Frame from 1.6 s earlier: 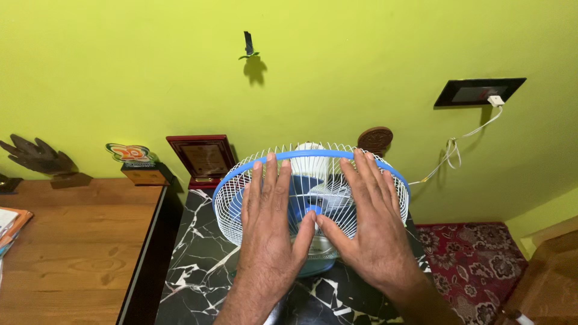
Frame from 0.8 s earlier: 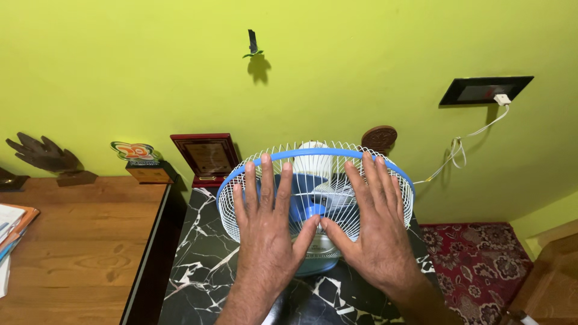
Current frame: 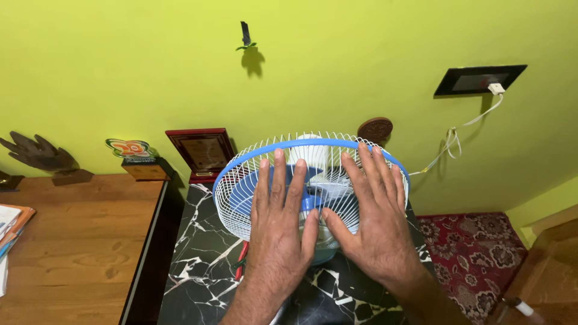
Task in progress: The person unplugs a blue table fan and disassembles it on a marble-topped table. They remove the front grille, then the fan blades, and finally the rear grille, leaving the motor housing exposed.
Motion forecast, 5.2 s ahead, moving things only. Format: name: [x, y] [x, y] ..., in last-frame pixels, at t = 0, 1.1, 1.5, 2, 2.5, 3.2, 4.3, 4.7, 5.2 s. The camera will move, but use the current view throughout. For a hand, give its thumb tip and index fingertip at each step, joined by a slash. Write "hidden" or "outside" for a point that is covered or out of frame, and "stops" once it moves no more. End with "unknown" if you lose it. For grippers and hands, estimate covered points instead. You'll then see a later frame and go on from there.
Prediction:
white power plug with cord: [496, 88] [496, 88] [496, 88] [496, 88] [496, 88] [496, 88] [513, 96] [521, 98] [471, 181]
left hand: [315, 214]/[300, 163] [334, 223]/[312, 174] [355, 227]/[348, 182] [401, 235]/[418, 183] [492, 199]/[518, 149] [512, 139]/[526, 92] [515, 128]/[513, 80] [516, 136]/[514, 87] [452, 225]/[440, 189]
right hand: [324, 215]/[349, 153] [342, 221]/[364, 162] [364, 226]/[383, 170] [406, 228]/[429, 177] [502, 195]/[540, 149] [525, 127]/[561, 96] [509, 93]/[508, 95] [509, 101]/[507, 103] [455, 189]/[449, 181]

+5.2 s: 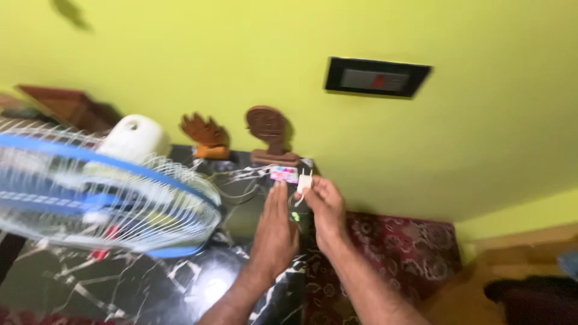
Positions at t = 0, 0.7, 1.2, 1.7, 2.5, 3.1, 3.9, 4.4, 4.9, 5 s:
blue table fan: [104, 194] [104, 194] [104, 194] [104, 194] [113, 191] [115, 190] [150, 182] [113, 193] [67, 211] [67, 229]
white power plug with cord: [304, 183] [243, 241] [197, 246] [197, 246] hidden hidden hidden hidden hidden hidden
left hand: [289, 227]/[279, 187] [244, 262]/[231, 231] [249, 269]/[230, 235] [170, 270]/[174, 260] [91, 228]/[100, 223] [116, 246]/[128, 230] [161, 244]/[167, 228] [79, 221]/[103, 191] [76, 243]/[96, 207] [85, 263]/[101, 221]
right hand: [305, 190]/[307, 181] [249, 244]/[242, 239] [276, 228]/[290, 202] [214, 238]/[226, 209] [209, 240]/[199, 234] [217, 214]/[194, 206] [223, 231]/[214, 207] [210, 229]/[210, 198] [153, 236]/[186, 194] [134, 241]/[167, 203]

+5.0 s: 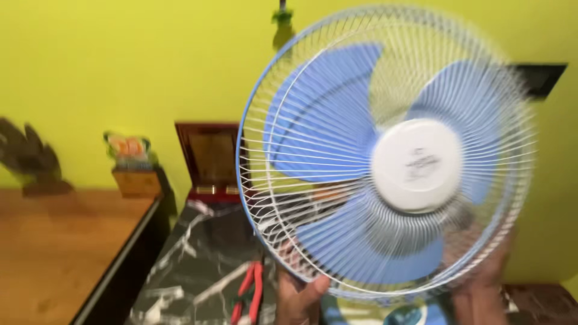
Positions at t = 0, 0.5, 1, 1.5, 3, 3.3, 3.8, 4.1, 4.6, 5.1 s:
blue table fan: [388, 167] [395, 187] [355, 249] [343, 252] [328, 236] [333, 248] [335, 239] [342, 238] [328, 236] [328, 236]
red-handled pliers: [251, 289] [251, 289] [251, 289] [251, 289] [251, 289] [229, 285] [212, 282] [194, 303] outside outside
left hand: [323, 271]/[301, 223] outside/[318, 252] outside/[330, 303] outside/[332, 321] [232, 302]/[232, 302] [232, 297]/[220, 264] [205, 304]/[205, 275] outside/[174, 311] outside outside
right hand: [438, 198]/[424, 163] [422, 155]/[407, 158] [406, 160]/[397, 177] [377, 154]/[372, 171] [280, 285]/[291, 242] [303, 272]/[326, 229] [310, 263]/[328, 229] [307, 267]/[328, 231] outside/[321, 309] outside

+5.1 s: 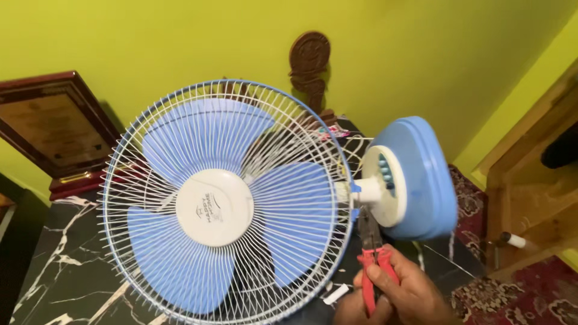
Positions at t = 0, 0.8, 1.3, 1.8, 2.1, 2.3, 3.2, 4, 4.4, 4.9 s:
blue table fan: [262, 199] [262, 199] [262, 199] [262, 199] [262, 199] [274, 191] [271, 204] [228, 200] [232, 209] [226, 210]
red-handled pliers: [375, 262] [354, 259] [353, 266] [358, 264] stops
green-handled screwdriver: hidden [377, 256] [374, 247] [384, 221] [390, 204] [430, 196] [331, 119] [295, 118] [334, 132] [357, 131]
left hand: [383, 283]/[377, 257] [375, 266]/[356, 238] [382, 278]/[351, 244] [393, 265]/[399, 241] [392, 198]/[386, 147] [377, 228]/[357, 164] [96, 224]/[130, 233] [303, 256]/[306, 257] [311, 220]/[332, 205] [319, 216]/[328, 208]
right hand: [373, 269]/[365, 263] [356, 258]/[362, 253] [361, 269]/[361, 248] [381, 238]/[370, 235] [390, 215]/[373, 223] [419, 193]/[416, 196] [313, 121]/[308, 130] [284, 117]/[284, 124] [338, 141]/[318, 131] [360, 136]/[345, 141]

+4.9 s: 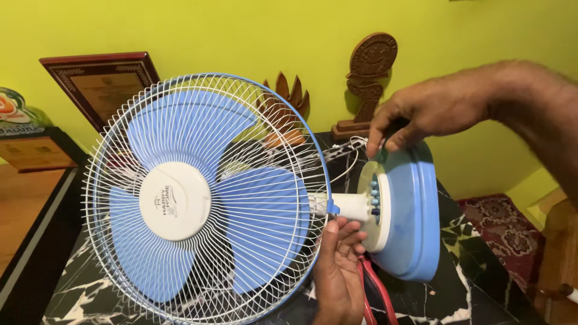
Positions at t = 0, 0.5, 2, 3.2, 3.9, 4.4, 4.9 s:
green-handled screwdriver: [383, 146] [357, 149] [352, 152] [348, 151] [351, 152] stops
left hand: [330, 226]/[343, 218] [332, 225]/[337, 212] [324, 227]/[338, 212] [320, 240]/[337, 225] stops
right hand: [384, 153]/[368, 154] [356, 129]/[356, 136] [349, 126]/[345, 137] [340, 118]/[342, 134] [343, 132]/[345, 134] [350, 132]/[344, 126] [339, 129]/[342, 135]

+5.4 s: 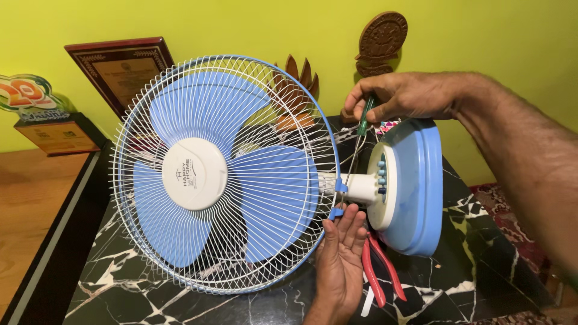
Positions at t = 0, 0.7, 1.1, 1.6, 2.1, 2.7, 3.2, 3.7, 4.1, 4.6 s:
green-handled screwdriver: [361, 132] [361, 137] [357, 135] [360, 137] [361, 135] [357, 138] [359, 137] [354, 139] [354, 138] [379, 123]
left hand: [323, 222]/[345, 210] [375, 252]/[374, 234] [336, 223]/[340, 211] [342, 225]/[339, 204] [338, 224]/[340, 207] [326, 215]/[338, 207] [326, 219]/[337, 209] [325, 221]/[336, 210] [327, 219]/[338, 210] [329, 225]/[340, 215]
right hand: [361, 120]/[347, 111] [360, 125]/[348, 110] [345, 104]/[349, 119] [357, 120]/[350, 119] [365, 126]/[345, 108] [348, 120]/[347, 116] [354, 121]/[341, 110] [344, 120]/[339, 117] [346, 121]/[342, 111] [378, 98]/[363, 68]

